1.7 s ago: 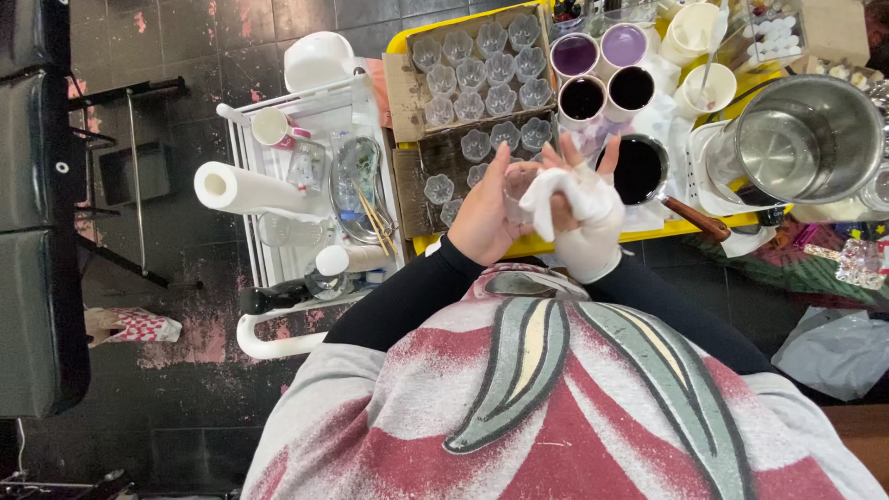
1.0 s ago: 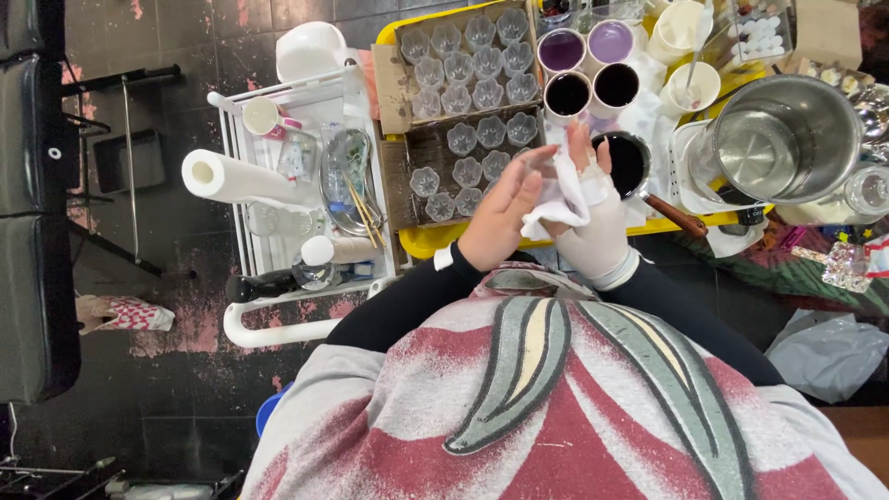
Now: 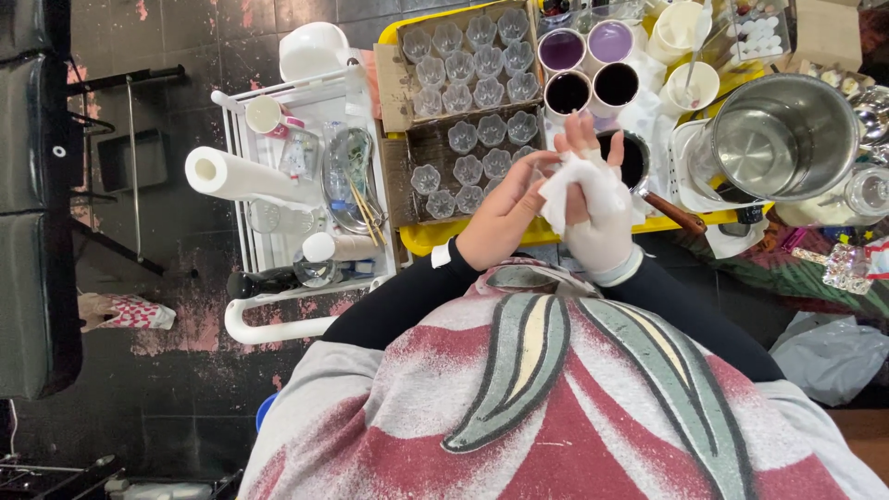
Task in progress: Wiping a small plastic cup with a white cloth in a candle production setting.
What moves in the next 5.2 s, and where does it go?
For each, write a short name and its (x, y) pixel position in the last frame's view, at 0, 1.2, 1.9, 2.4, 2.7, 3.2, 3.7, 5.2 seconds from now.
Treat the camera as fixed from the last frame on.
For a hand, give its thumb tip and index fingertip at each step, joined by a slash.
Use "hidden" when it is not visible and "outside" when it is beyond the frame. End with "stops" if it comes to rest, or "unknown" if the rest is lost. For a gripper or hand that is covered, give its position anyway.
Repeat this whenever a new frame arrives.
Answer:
white cloth: (571, 187) (549, 185) (542, 207) (549, 200) (535, 219) (572, 219) (640, 184) (597, 203)
small clear plastic cup: (545, 178) hidden (535, 187) (527, 202) (525, 195) (492, 180) (457, 165) (434, 172)
small clear plastic cup: (425, 178) (425, 178) (425, 178) (425, 178) (425, 178) (425, 178) hidden (439, 189)
left hand: (543, 188)/(557, 156) (517, 160)/(554, 142) (510, 158)/(549, 162) (512, 154)/(559, 172) (502, 156)/(541, 181) (543, 207)/(555, 173) (474, 180)/(459, 146) (452, 199)/(419, 195)
right hand: (568, 179)/(558, 140) (541, 195)/(572, 140) (539, 210)/(539, 165) (549, 201)/(540, 177) (532, 227)/(532, 174) (555, 221)/(542, 213) (588, 224)/(620, 155) (602, 201)/(592, 184)

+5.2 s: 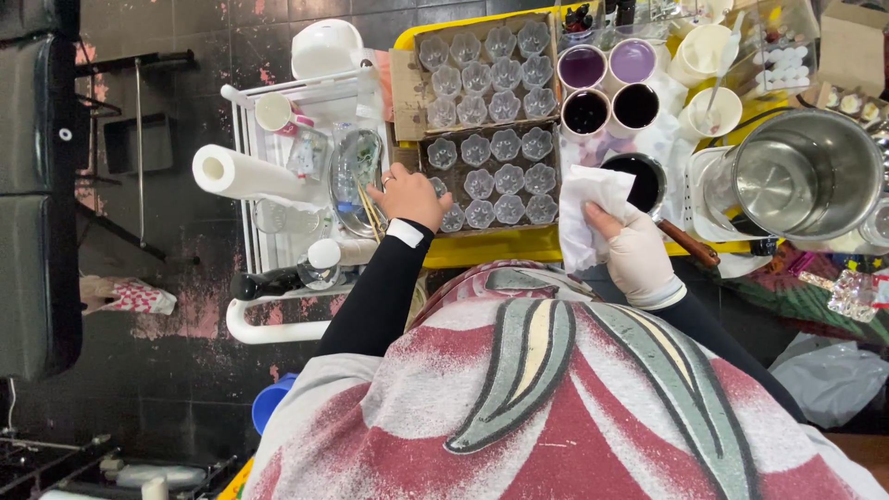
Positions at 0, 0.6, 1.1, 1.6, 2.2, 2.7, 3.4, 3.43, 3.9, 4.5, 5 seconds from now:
white cloth: (589, 211) (582, 202) (579, 205) (567, 212) (528, 185) (553, 222) (526, 204) (526, 204) (584, 152) (519, 214) (540, 182)
small clear plastic cup: (435, 187) (496, 217) (512, 220) (525, 233) (516, 200) (509, 174) (500, 172) (499, 172) (498, 183) (483, 182) (487, 181)
left hand: (450, 199)/(418, 193) (499, 234)/(490, 182) (516, 223)/(519, 178) (536, 254)/(518, 203) (516, 175)/(524, 147) (460, 158)/(509, 129) (454, 160)/(517, 148) (452, 160)/(515, 147) (456, 157)/(508, 144) (438, 165)/(495, 159) (463, 165)/(491, 155)
right hand: (593, 209)/(585, 193) (587, 200)/(576, 183) (584, 200)/(572, 180) (566, 214)/(548, 199) (530, 208)/(526, 154) (556, 235)/(536, 211) (522, 220)/(499, 201) (523, 222)/(499, 203) (543, 208)/(537, 178) (516, 234)/(486, 219) (540, 181)/(535, 148)

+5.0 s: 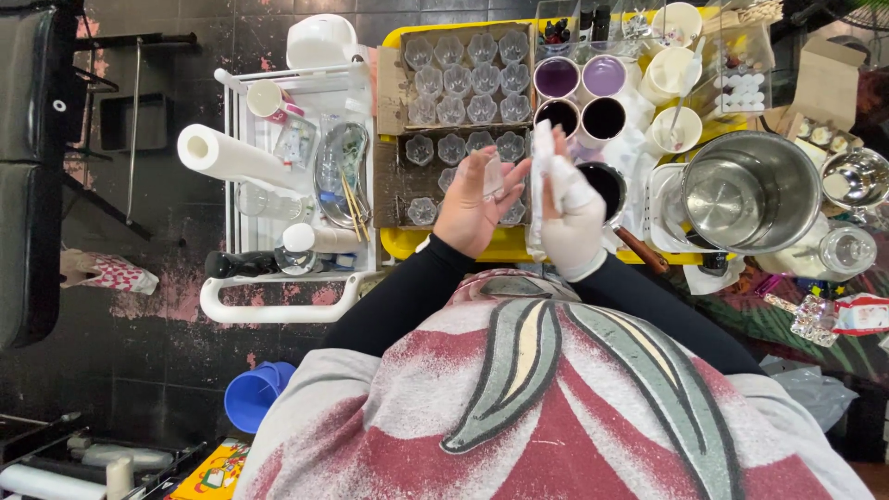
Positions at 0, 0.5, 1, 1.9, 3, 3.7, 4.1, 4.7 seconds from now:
white cloth: (542, 181) (517, 220) (518, 187) (546, 193) (570, 226) (570, 231) (572, 231) (561, 212)
small clear plastic cup: (490, 175) (489, 172) (491, 170) (539, 202) (422, 177) (426, 167) (432, 173) (448, 192)
small clear plastic cup: (447, 179) (447, 179) (447, 179) (447, 179) (447, 179) (447, 179) (455, 168) (493, 183)
left hand: (466, 158)/(493, 151) (452, 149)/(498, 146) (453, 161)/(506, 143) (542, 224)/(520, 174) (436, 186)/(402, 153) (461, 192)/(432, 172) (465, 191)/(437, 180) (479, 193)/(485, 175)
right hand: (541, 179)/(540, 145) (511, 240)/(489, 218) (515, 210)/(498, 175) (545, 191)/(521, 161) (582, 216)/(565, 195) (581, 221)/(566, 199) (579, 221)/(562, 202) (572, 202)/(558, 179)

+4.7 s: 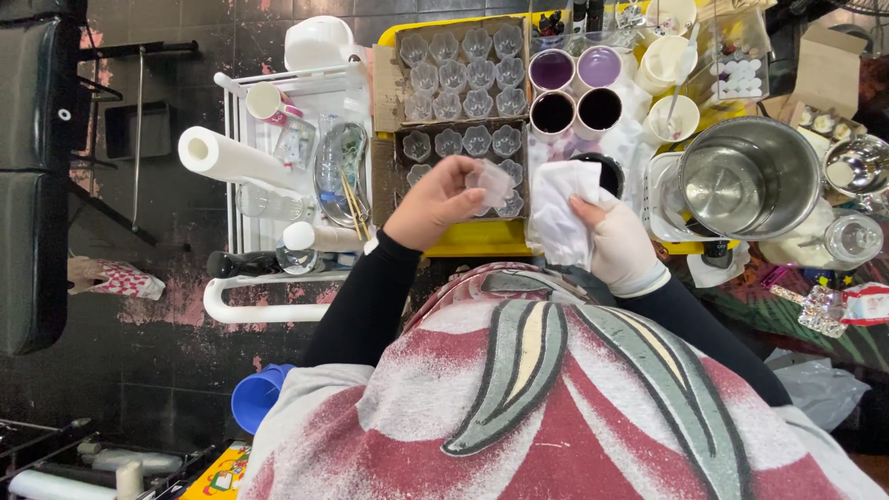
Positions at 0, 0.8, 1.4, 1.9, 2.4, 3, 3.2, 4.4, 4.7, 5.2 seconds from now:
white cloth: (563, 208) (541, 237) (551, 241) (575, 188) (536, 194) (553, 228) (628, 165) (515, 183) (526, 202) (581, 195)
small clear plastic cup: (489, 185) hidden hidden (491, 182) (508, 179) (526, 176) (534, 180) (516, 174) (512, 173) (512, 182)
left hand: (479, 192)/(485, 173) (538, 250)/(536, 195) (530, 256)/(537, 204) (510, 193)/(490, 150) (523, 177)/(550, 175) (483, 152)/(533, 150) (502, 153)/(535, 161) (479, 148)/(532, 150) (475, 151)/(524, 157) (474, 157)/(517, 160)
right hand: (573, 199)/(559, 176) (552, 200)/(521, 193) (553, 213)/(530, 207) (595, 175)/(580, 155) (535, 225)/(536, 177) (571, 244)/(534, 206) (635, 175)/(647, 139) (534, 209)/(516, 161) (527, 224)/(504, 202) (592, 186)/(585, 161)

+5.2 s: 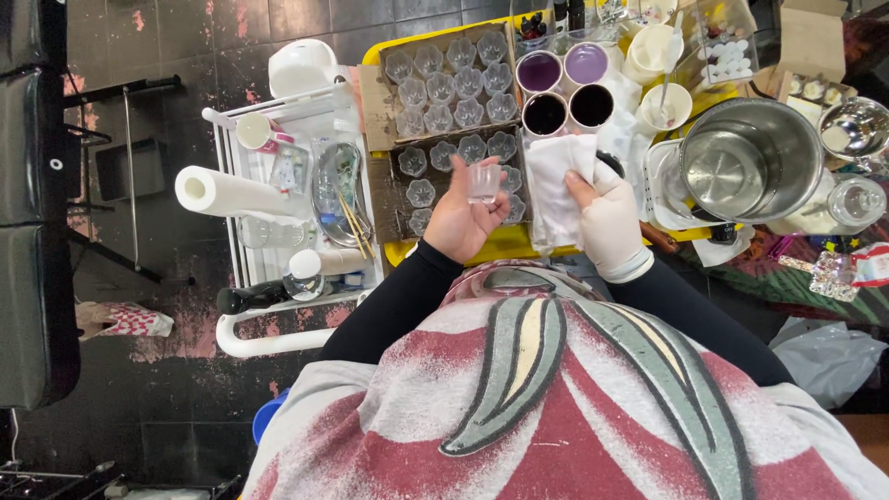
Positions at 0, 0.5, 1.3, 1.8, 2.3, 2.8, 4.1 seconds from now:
white cloth: (558, 187) (516, 185) (562, 184) (519, 186) (552, 196) (514, 188) (521, 211)
small clear plastic cup: (483, 183) (485, 181) (489, 177) (486, 179) (484, 180) hidden (463, 175)
left hand: (451, 162)/(494, 161) (503, 167)/(529, 168) (470, 159)/(501, 159) (491, 162)/(523, 163) (453, 161)/(498, 154) (469, 168)/(520, 163) (433, 166)/(469, 152)
right hand: (567, 178)/(558, 154) (522, 213)/(505, 173) (570, 189)/(561, 165) (520, 211)/(495, 179) (554, 199)/(529, 186) (515, 210)/(498, 172) (518, 234)/(490, 210)

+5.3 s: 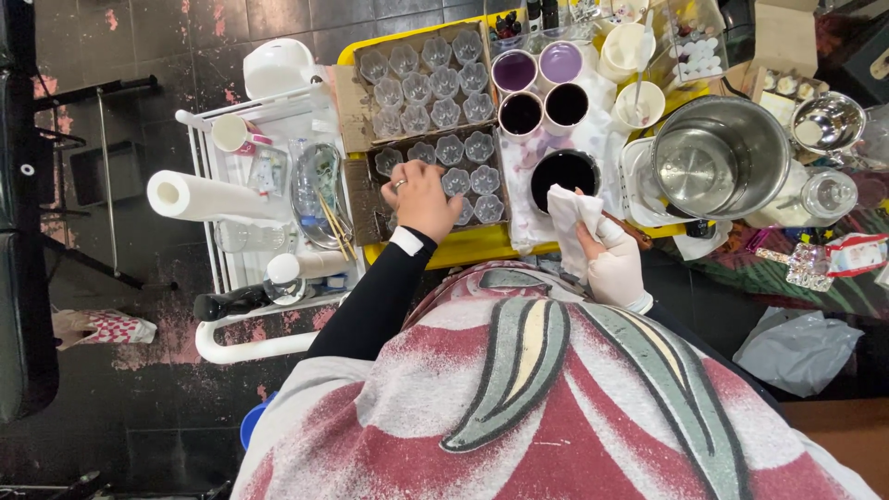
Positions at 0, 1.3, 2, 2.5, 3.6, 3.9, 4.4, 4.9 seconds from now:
white cloth: (572, 225) (495, 202) (576, 172) (512, 220) (533, 221) (558, 179) (522, 214) (559, 186)
small clear plastic cup: (456, 182) hidden (476, 189) (480, 182) (480, 190) (494, 195) (486, 183) (481, 168)
left hand: (460, 200)/(439, 173) (437, 185)/(484, 162) (448, 174)/(472, 156) (436, 155)/(492, 135) (456, 171)/(489, 150) (453, 162)/(514, 157) (437, 154)/(498, 171) (426, 152)/(495, 146)
right hand: (590, 230)/(589, 197) (502, 226)/(471, 205) (575, 185)/(586, 146) (511, 254)/(493, 238) (536, 259)/(494, 227) (541, 205)/(560, 148) (506, 246)/(489, 228) (576, 177)/(569, 153)

